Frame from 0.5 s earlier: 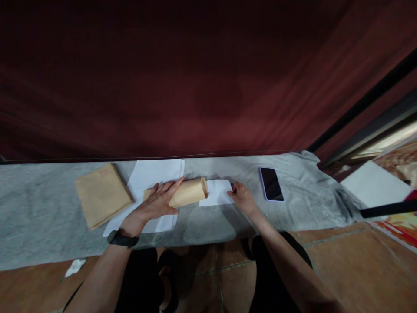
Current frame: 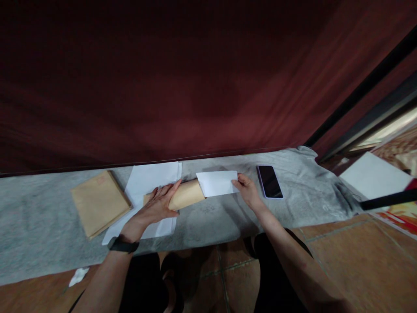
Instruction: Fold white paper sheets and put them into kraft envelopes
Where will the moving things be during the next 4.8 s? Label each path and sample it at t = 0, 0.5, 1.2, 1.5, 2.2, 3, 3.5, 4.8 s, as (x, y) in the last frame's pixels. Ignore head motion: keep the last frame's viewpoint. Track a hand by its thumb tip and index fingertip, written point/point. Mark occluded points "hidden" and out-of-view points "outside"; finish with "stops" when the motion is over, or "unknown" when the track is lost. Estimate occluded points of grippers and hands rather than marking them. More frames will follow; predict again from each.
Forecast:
kraft envelope: (175, 197) (176, 195) (195, 191) (199, 190) (203, 185) (208, 176) (208, 174) (213, 187)
folded white paper: (218, 183) (221, 188) (224, 184) (225, 184) (231, 184) (227, 190) hidden hidden
left hand: (175, 211)/(179, 182) (176, 206)/(178, 178) (195, 202)/(196, 175) (200, 203)/(201, 176) (202, 197)/(203, 175) (215, 195)/(216, 192) (214, 196)/(209, 194) (215, 174)/(218, 166)
right hand: (233, 181)/(233, 184) (233, 188)/(233, 192) (222, 185)/(225, 195) (220, 188)/(221, 195) (224, 185)/(224, 181) (224, 190)/(224, 184) (228, 186)/(228, 184) (213, 203)/(212, 190)

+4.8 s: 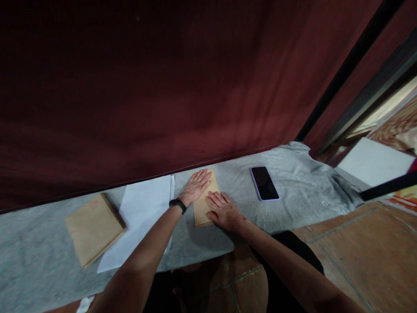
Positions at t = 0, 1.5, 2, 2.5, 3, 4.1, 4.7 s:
left hand: (208, 183)/(211, 174) (224, 240)/(224, 219) (224, 244)/(225, 221) (224, 243)/(225, 220) (224, 243)/(224, 222) (221, 249)/(224, 226) (221, 251)/(225, 226)
right hand: (208, 214)/(205, 200) (216, 205)/(209, 202) (212, 198)/(209, 188) (212, 196)/(209, 184) (218, 218)/(214, 204) (204, 208)/(197, 199) (198, 190)/(194, 183)

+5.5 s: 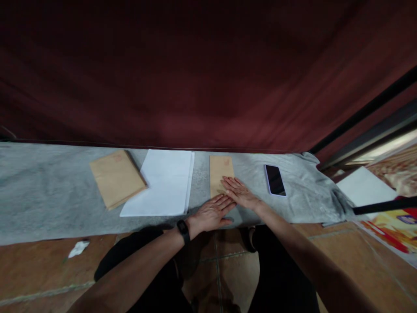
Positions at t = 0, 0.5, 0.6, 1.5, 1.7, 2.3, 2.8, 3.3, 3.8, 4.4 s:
left hand: (232, 224)/(235, 205) (232, 225)/(234, 207) (232, 225)/(235, 207) (232, 225)/(235, 206) (228, 220)/(232, 205) (221, 203)/(225, 202) (225, 201)/(226, 198) (227, 186)/(228, 178) (231, 174)/(233, 165) (228, 186)/(230, 177)
right hand: (226, 193)/(221, 183) (233, 204)/(228, 192) (234, 206)/(228, 194) (235, 210)/(232, 197) (236, 210)/(231, 196) (231, 198)/(226, 192) (229, 206)/(224, 194) (229, 204)/(224, 194) (230, 201)/(225, 195) (231, 202)/(226, 199)

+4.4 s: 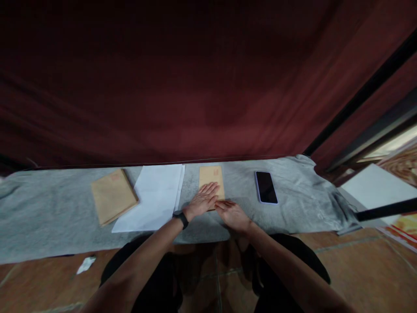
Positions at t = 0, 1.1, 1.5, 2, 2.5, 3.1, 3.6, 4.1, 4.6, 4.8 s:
left hand: (217, 197)/(220, 188) (208, 210)/(213, 202) (207, 210)/(213, 205) (212, 222)/(215, 206) (218, 235)/(213, 209) (215, 233)/(212, 208) (214, 231)/(210, 208) (219, 214)/(221, 201) (225, 182)/(223, 173) (224, 177)/(222, 169)
right hand: (219, 213)/(214, 210) (221, 208)/(219, 210) (218, 212)/(213, 209) (217, 224)/(212, 211) (225, 221)/(218, 210) (216, 229)/(212, 212) (222, 222)/(217, 210) stops

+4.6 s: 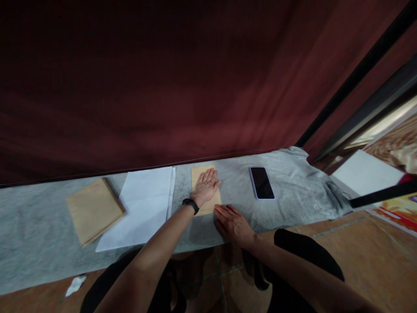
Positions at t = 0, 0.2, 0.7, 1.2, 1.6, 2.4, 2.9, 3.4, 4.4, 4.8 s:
kraft envelope: (206, 189) (206, 189) (206, 189) (206, 189) (206, 187) (205, 192) (212, 193) (218, 181) (230, 183) (231, 185)
left hand: (219, 182)/(216, 172) (217, 177)/(215, 168) (209, 205)/(212, 193) (199, 213)/(196, 198) (202, 208)/(194, 190) (185, 192)/(179, 189) (196, 199)/(188, 190) (209, 199)/(207, 194) (224, 202)/(224, 198) (223, 199)/(220, 196)
right hand: (217, 224)/(211, 213) (217, 224)/(212, 213) (216, 226)/(211, 213) (214, 222)/(210, 213) (208, 219)/(208, 210) (223, 200)/(224, 201) (236, 194)/(236, 189) (225, 202)/(226, 198) (238, 195)/(232, 187) (230, 201)/(229, 189)

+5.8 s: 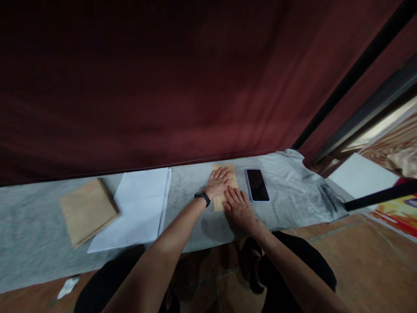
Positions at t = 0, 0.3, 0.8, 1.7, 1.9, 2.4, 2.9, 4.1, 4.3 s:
white paper sheet: (136, 207) (136, 207) (136, 207) (136, 207) (136, 207) (136, 207) (134, 208) (191, 201) (190, 203)
left hand: (229, 180)/(231, 173) (223, 205)/(224, 192) (220, 232)/(221, 214) (161, 218)/(151, 209) (159, 218)/(152, 209) (156, 217)/(153, 210) (151, 212)/(154, 212) (169, 212)/(172, 198) (167, 215)/(173, 200)
right hand: (226, 204)/(224, 191) (227, 204)/(224, 192) (227, 202)/(224, 191) (215, 208)/(211, 198) (217, 207)/(213, 197) (220, 206)/(215, 196) (214, 202)/(213, 195) (213, 196)/(211, 186) (210, 197)/(209, 184)

